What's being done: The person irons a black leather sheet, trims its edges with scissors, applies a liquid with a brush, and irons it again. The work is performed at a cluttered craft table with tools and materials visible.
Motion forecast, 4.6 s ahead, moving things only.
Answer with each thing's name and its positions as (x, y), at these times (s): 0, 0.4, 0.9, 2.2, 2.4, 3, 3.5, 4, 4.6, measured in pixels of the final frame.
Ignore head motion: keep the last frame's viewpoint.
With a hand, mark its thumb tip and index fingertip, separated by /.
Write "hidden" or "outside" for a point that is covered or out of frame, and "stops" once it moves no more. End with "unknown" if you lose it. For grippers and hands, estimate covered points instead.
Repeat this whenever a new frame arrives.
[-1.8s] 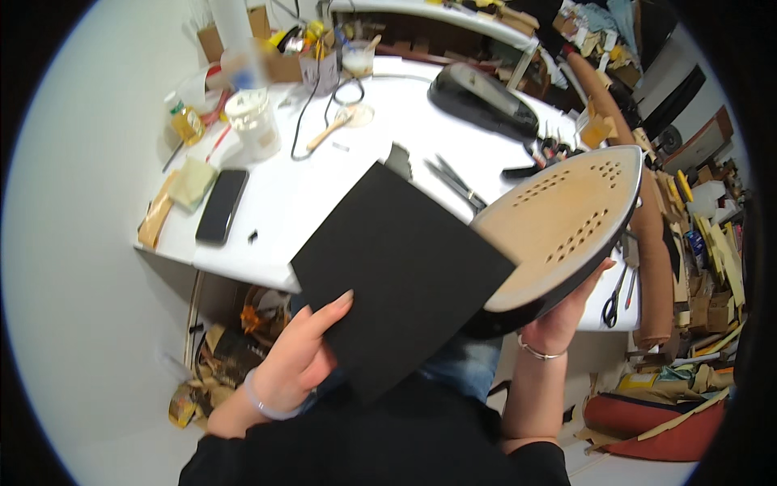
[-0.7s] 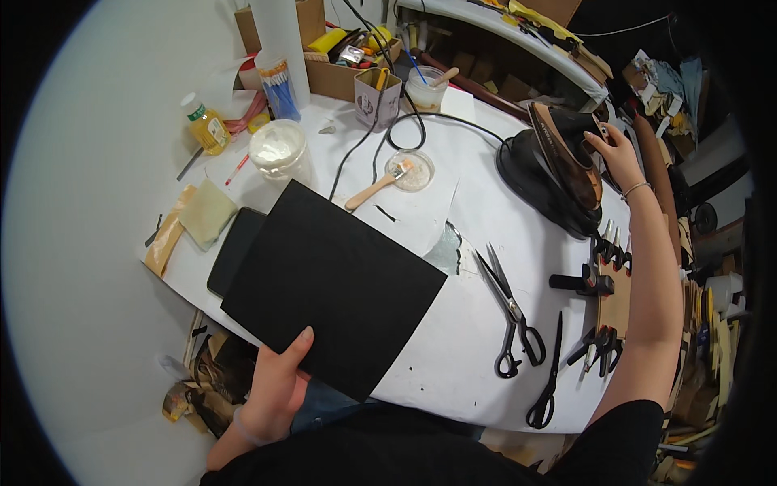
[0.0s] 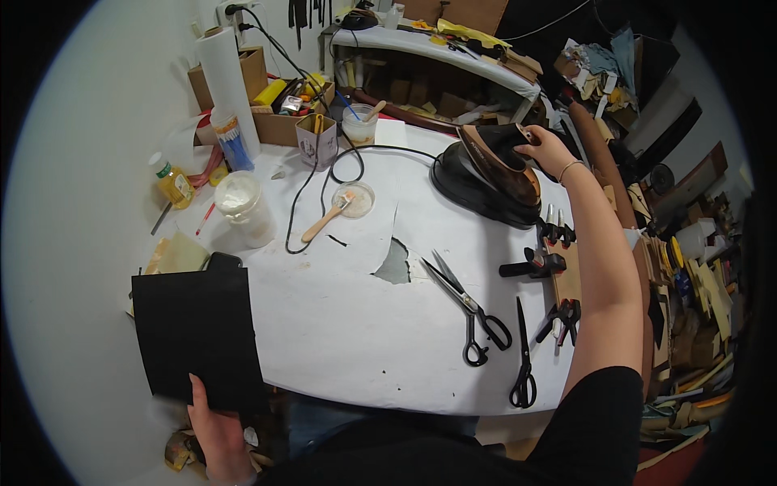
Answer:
black embossed leather sheet: (198, 340) (194, 338) (194, 340) (124, 307) (132, 307) (134, 317) (134, 313) (194, 315) (204, 315)
flat wooden-handled brush: (328, 217) (328, 217) (322, 223) (282, 352) (288, 362) (302, 375) (313, 379) (387, 301) (400, 309)
left hand: (189, 375)/(198, 357) (181, 375)/(194, 356) (186, 374)/(190, 354) (141, 378)/(133, 344) (146, 384)/(137, 345) (155, 394)/(137, 351) (162, 395)/(138, 349) (207, 398)/(174, 352) (227, 406)/(185, 360)
right hand: (518, 149)/(524, 137) (525, 153)/(529, 134) (340, 224)/(335, 218) (320, 319)/(315, 319) (321, 330)/(319, 326) (332, 344)/(332, 341) (343, 350)/(340, 346) (433, 323)/(416, 287) (441, 346)/(425, 299)

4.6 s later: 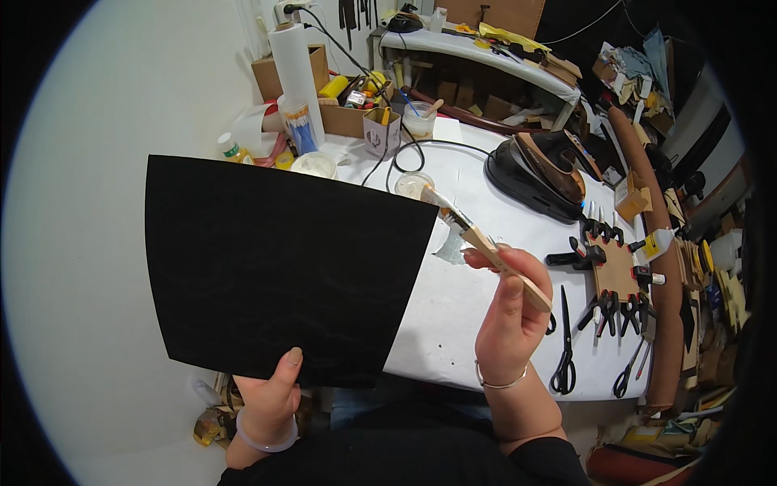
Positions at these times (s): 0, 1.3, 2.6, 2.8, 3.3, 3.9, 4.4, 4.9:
black embossed leather sheet: (285, 270) (298, 280) (348, 317) (348, 315) (348, 311) (349, 309) (353, 307) (360, 311)
flat wooden-handled brush: (486, 247) (543, 216) (523, 236) (527, 234) (532, 235) (536, 235) stops
left hand: (294, 360)/(259, 312) (283, 346)/(255, 301) (322, 379)/(294, 319) (322, 378)/(292, 318) (323, 376)/(291, 315) (325, 373)/(295, 314) (329, 371)/(295, 311) (333, 373)/(303, 312)
right hand: (514, 284)/(500, 247) (599, 255)/(565, 225) (590, 266)/(544, 231) (593, 263)/(548, 229) (595, 265)/(550, 231) (593, 269)/(554, 234) stops

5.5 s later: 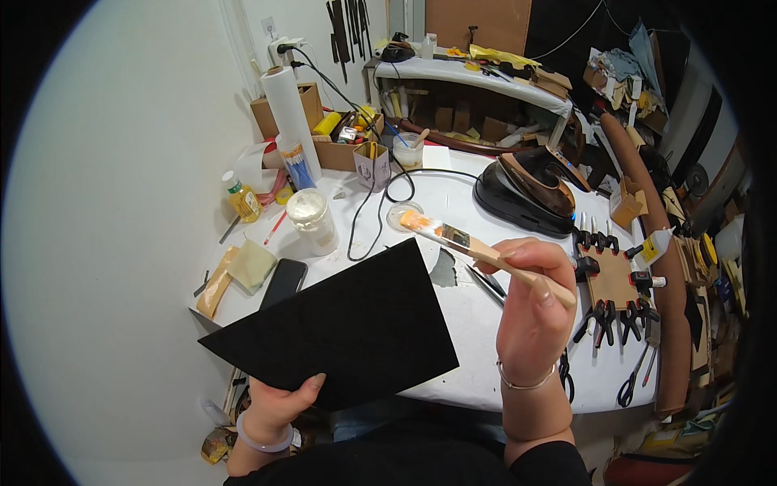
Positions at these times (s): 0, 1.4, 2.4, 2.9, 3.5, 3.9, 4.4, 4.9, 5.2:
black embossed leather sheet: (345, 329) (340, 299) (352, 322) (355, 318) (359, 308) (355, 316) (358, 313) stops
flat wooden-handled brush: (488, 254) (540, 247) (497, 277) (496, 276) (517, 277) (513, 337) (517, 346) (518, 352) (525, 351)
left hand: (321, 383)/(295, 329) (315, 315)/(328, 240) (329, 334)/(360, 258) (333, 329)/(362, 256) (328, 322)/(360, 262) (320, 322)/(361, 279) (315, 320)/(357, 274) (320, 323)/(364, 275) (323, 319)/(365, 272)
right hand: (535, 286)/(510, 255) (590, 286)/(577, 245) (541, 319)/(543, 268) (538, 314)/(549, 271) (560, 334)/(566, 281) (553, 384)/(568, 328) (548, 371)/(573, 339) (546, 366)/(568, 351) (547, 365)/(570, 349)

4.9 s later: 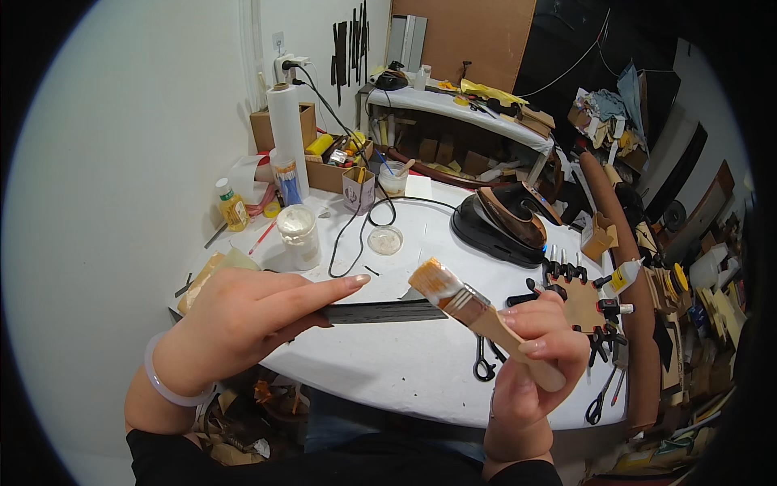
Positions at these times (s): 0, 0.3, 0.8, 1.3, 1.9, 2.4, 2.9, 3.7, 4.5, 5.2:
black embossed leather sheet: (352, 313) (355, 314) (356, 312) (301, 292) (186, 307) (325, 269) (431, 273) (239, 228) (292, 269) (302, 307)
black and copper cordless iron: (515, 216) (515, 216) (515, 216) (515, 216) (515, 216) (515, 216) (515, 216) (520, 214) (482, 326) (463, 358)
flat wooden-handled brush: (489, 322) (492, 323) (498, 315) (508, 251) (395, 256) hidden hidden (395, 255) stops
left hand: (313, 322)/(361, 278) (316, 319)/(362, 276) (316, 318)/(362, 275) (258, 314)/(242, 254) (166, 329)/(183, 312) (281, 284)/(288, 271) (307, 290)/(349, 287) (270, 285)/(276, 277) (310, 343)/(322, 346) (320, 396)/(309, 370)
right hand: (512, 360)/(531, 345) (514, 360)/(532, 345) (520, 357)/(540, 337) (527, 284)/(528, 255) (393, 259)/(407, 245) (437, 291)/(404, 292) (492, 267)/(485, 266) (529, 205)/(537, 200) (536, 328)/(500, 317) (514, 374)/(495, 383)

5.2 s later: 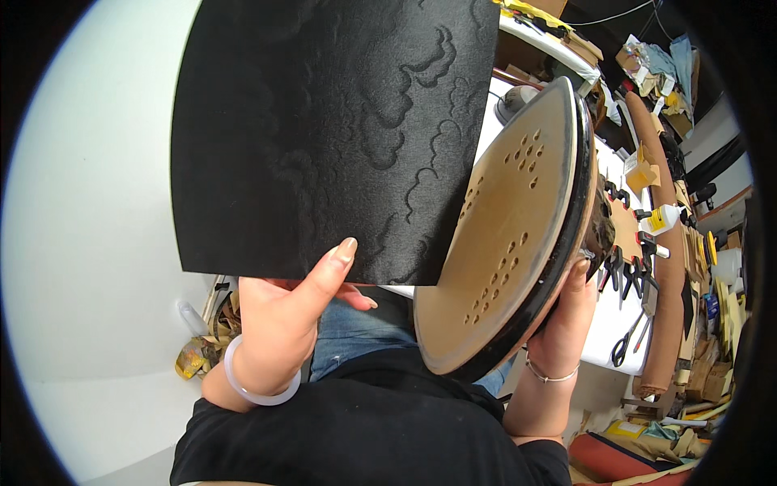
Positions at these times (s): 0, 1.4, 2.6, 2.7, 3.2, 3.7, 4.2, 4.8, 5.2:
black embossed leather sheet: (328, 128) (136, 150) (331, 141) (338, 145) (306, 119) (325, 132) (349, 146) (390, 219) (385, 294)
black and copper cordless iron: (516, 233) (477, 241) (491, 255) (496, 257) (515, 252) (500, 255) (498, 252) (631, 261) (668, 314)
left hand: (340, 250)/(329, 218) (211, 259)/(262, 205) (284, 246)/(309, 222) (292, 248)/(312, 218) (258, 224)/(279, 221) (284, 233)/(293, 197) (307, 237)/(317, 197) (317, 287)/(335, 251) (331, 308)/(344, 292)
right hand: (583, 253)/(554, 269) (532, 265)/(491, 233) (529, 282)/(494, 253) (539, 279)/(497, 252) (544, 271)/(497, 243) (548, 266)/(498, 236) (553, 264)/(502, 231) (678, 277)/(650, 224) (711, 341)/(696, 274)

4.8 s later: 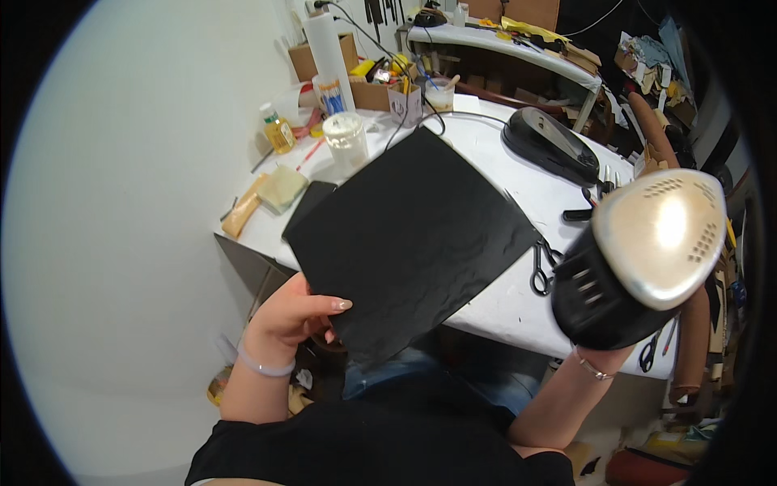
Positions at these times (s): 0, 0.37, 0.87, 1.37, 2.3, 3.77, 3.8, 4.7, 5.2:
black embossed leather sheet: (407, 243) (412, 319) (385, 289) (362, 285) (316, 212) (261, 210) (261, 211) (360, 220) (376, 214)
black and copper cordless iron: (640, 258) (682, 307) (667, 311) (648, 300) (514, 291) (523, 267) (523, 268) hidden hidden
left hand: (344, 304)/(360, 274) (361, 334)/(373, 319) (348, 340)/(378, 325) (369, 325)/(386, 343) (323, 311)/(351, 322) (331, 328)/(348, 296) (331, 327)/(348, 297) (330, 278)/(356, 277) (348, 281)/(374, 282)
right hand: (683, 259)/(652, 216) (727, 315)/(705, 254) (709, 326)/(695, 252) (695, 317)/(670, 258) (587, 306)/(551, 315) (574, 283)/(529, 250) (574, 283)/(529, 250) unknown

